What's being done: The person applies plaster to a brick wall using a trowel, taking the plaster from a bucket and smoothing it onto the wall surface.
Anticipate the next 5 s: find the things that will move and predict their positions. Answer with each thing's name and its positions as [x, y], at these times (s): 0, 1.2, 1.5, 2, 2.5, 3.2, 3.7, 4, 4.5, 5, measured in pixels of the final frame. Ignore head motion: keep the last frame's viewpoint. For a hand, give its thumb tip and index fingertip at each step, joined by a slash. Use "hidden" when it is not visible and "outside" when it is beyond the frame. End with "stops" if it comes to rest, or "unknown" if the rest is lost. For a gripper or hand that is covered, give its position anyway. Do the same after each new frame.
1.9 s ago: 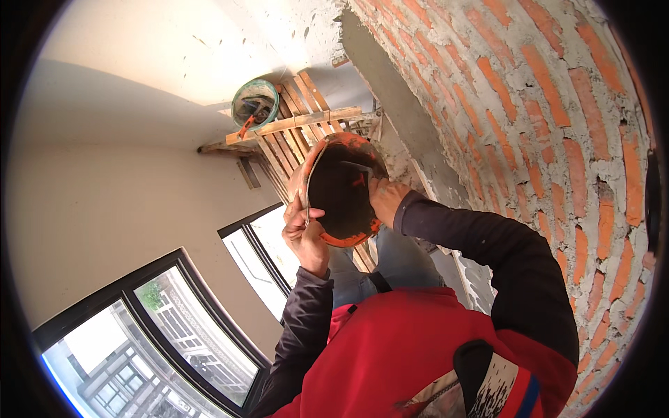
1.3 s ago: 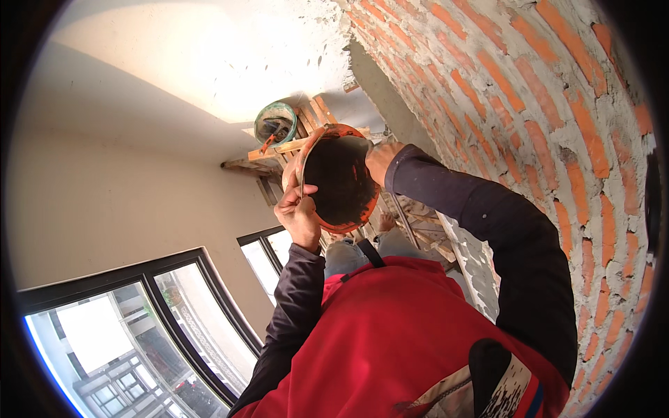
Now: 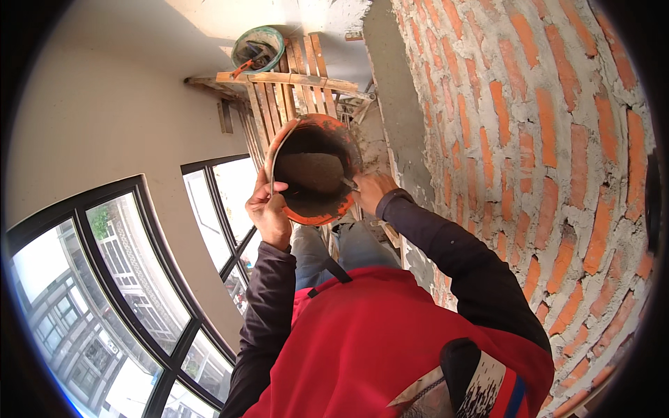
orange plaster bucket: [314, 169] [292, 176] [292, 170] [288, 163] [271, 182] [298, 160] [297, 147] [294, 153] [293, 152] [282, 173]
wooden-handled trowel: [322, 173] [323, 165] [318, 185] [303, 169] [354, 147] [327, 150] [324, 148] [305, 177] [305, 163] [430, 119]
left hand: [279, 193]/[286, 189] [286, 202]/[293, 194] [282, 202]/[292, 190] [264, 193]/[271, 188] [258, 209]/[259, 204] [299, 185]/[303, 178] [303, 171]/[308, 165] [283, 181]/[289, 172] [277, 182]/[280, 174] [270, 196]/[272, 191]
right hand: [356, 194]/[360, 186] [339, 176]/[341, 172] [334, 192]/[333, 185] [332, 185]/[335, 177] [371, 163]/[374, 166] [340, 163]/[344, 159] [337, 154]/[338, 150] [326, 179]/[321, 175] [330, 173]/[332, 167] [429, 147]/[432, 149]

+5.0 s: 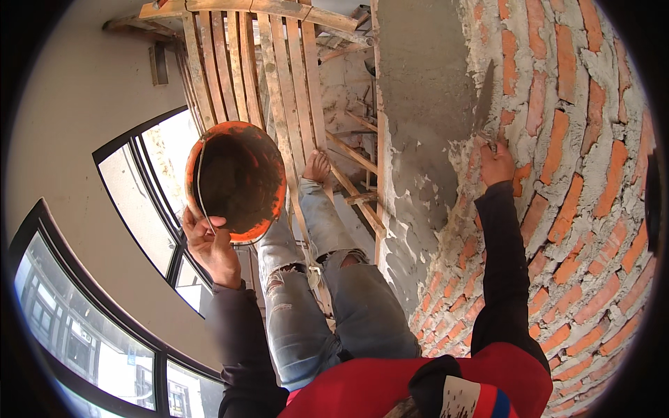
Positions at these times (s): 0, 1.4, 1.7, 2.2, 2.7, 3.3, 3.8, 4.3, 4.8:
orange plaster bucket: [236, 183] [249, 179] [278, 158] [235, 181] [283, 189] hidden hidden hidden [598, 165]
wooden-handled trowel: [485, 107] [252, 195] [284, 155] [403, 97] [382, 147] [641, 150] hidden hidden [569, 161]
left hand: [221, 232]/[223, 224] [215, 292]/[224, 301] [232, 243]/[240, 247] [216, 239]/[215, 236] [265, 255]/[272, 245] unknown
right hand: [477, 147]/[477, 149] [321, 236]/[308, 208] [347, 190]/[346, 171] [417, 122]/[415, 125] [428, 191]/[429, 165] [573, 256]/[584, 210] [611, 295]/[608, 264] [581, 353]/[600, 317] [520, 248]/[531, 218]

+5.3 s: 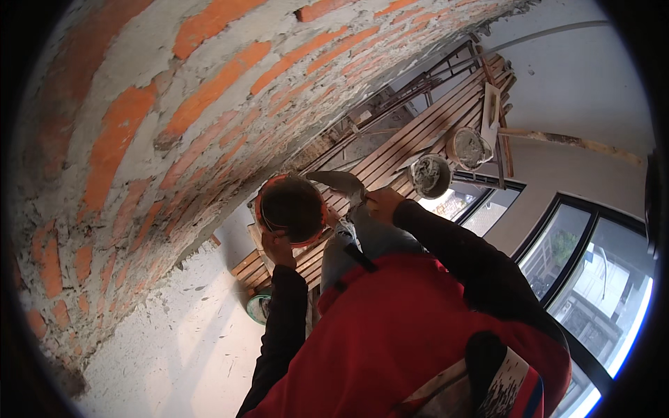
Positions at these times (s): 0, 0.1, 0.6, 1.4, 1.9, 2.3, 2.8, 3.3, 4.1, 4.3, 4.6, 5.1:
orange plaster bucket: [290, 210] [298, 201] [363, 176] [391, 167] [391, 166] [391, 166] [387, 168] [386, 167] [388, 167] [387, 167] [377, 171] [363, 176]
wooden-handled trowel: [343, 184] [364, 180] [437, 187] [439, 188] [419, 188] [431, 189] [388, 186] [440, 188] [423, 195] [428, 192] [419, 192] [374, 181]
left hand: [281, 236]/[276, 225] [284, 227]/[281, 213] [350, 192]/[352, 189] [380, 184]/[383, 176] [380, 182]/[383, 181] [379, 180]/[381, 180] [373, 182]/[376, 181] [375, 181]/[378, 179] [376, 180]/[377, 179] [375, 179]/[375, 179] [367, 183]/[368, 183] [354, 191]/[355, 188]
right hand: [371, 211]/[369, 202] [387, 215]/[385, 206] [439, 206]/[441, 206] [444, 195]/[446, 194] [422, 193]/[420, 196] [429, 205]/[429, 205] [388, 202]/[389, 200] [444, 202]/[447, 198] [427, 201]/[426, 202] [428, 207]/[429, 211] [427, 214]/[426, 212] [382, 195]/[383, 190]

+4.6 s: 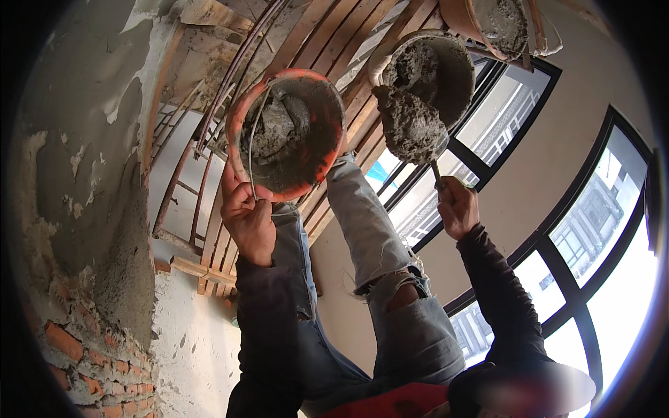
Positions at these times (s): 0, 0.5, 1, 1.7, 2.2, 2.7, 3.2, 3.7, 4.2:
orange plaster bucket: [285, 134] [258, 158] [257, 159] [261, 152] [263, 150] [266, 147] [262, 148] [259, 153] [268, 148]
wooden-handled trowel: [418, 134] [299, 129] [299, 154] [275, 156] [285, 121] [293, 136] [281, 151] [283, 127] [283, 177]
left hand: [268, 189]/[269, 192] [253, 203]/[251, 199] [260, 197]/[260, 194] [242, 200]/[226, 167] [251, 193]/[234, 157] [244, 192]/[227, 156] [242, 195]/[221, 155] [244, 194]/[225, 155] [245, 193]/[231, 160]
right hand: [445, 198]/[441, 188] [328, 159]/[327, 144] [314, 183]/[314, 176] [303, 192]/[300, 191] [318, 164]/[316, 144] [325, 169]/[321, 155] [321, 179]/[317, 163] [318, 175]/[323, 164] [293, 180]/[299, 200]

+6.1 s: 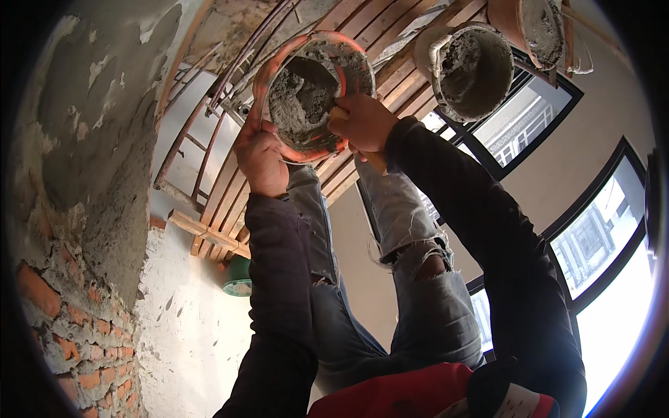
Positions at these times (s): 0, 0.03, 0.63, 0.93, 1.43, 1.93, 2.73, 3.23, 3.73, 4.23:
orange plaster bucket: [315, 97] [318, 94] [310, 94] [296, 100] [189, 321] outside outside outside outside outside
wooden-handled trowel: [319, 78] [328, 68] [311, 119] [287, 135] [225, 296] [163, 378] outside outside outside outside
left hand: [270, 139]/[262, 105] [273, 138]/[262, 102] [262, 144]/[255, 120] [268, 171]/[248, 121] [216, 381]/[167, 336] outside outside outside outside outside
right hand: [331, 136]/[336, 136] [336, 134]/[341, 131] [350, 152]/[346, 140] [329, 141]/[319, 126] [297, 319]/[298, 304] [252, 408]/[242, 392] outside outside outside outside

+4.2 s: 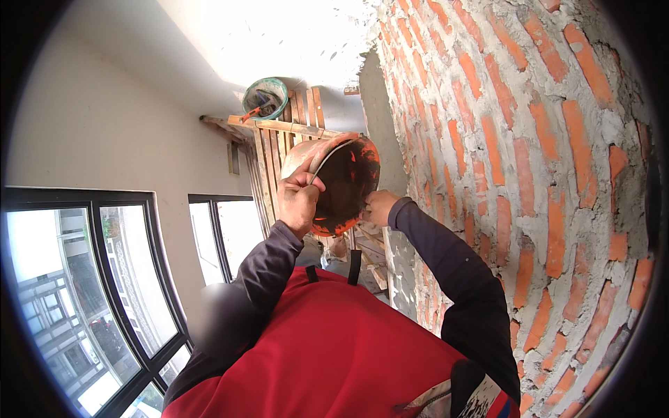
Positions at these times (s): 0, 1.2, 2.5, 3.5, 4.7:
orange plaster bucket: [333, 183] [270, 188] [277, 157] [260, 179] [270, 133]
wooden-handled trowel: [353, 207] [305, 178] [304, 171] [314, 157] [326, 121]
left hand: [313, 195]/[320, 191] [256, 216]/[256, 211] [263, 180]/[268, 175] [250, 199]/[254, 193] [255, 157]/[256, 152]
right hand: [366, 215]/[373, 210] [331, 194]/[337, 194] [327, 181]/[330, 177] [339, 164]/[344, 160] [344, 131]/[348, 135]

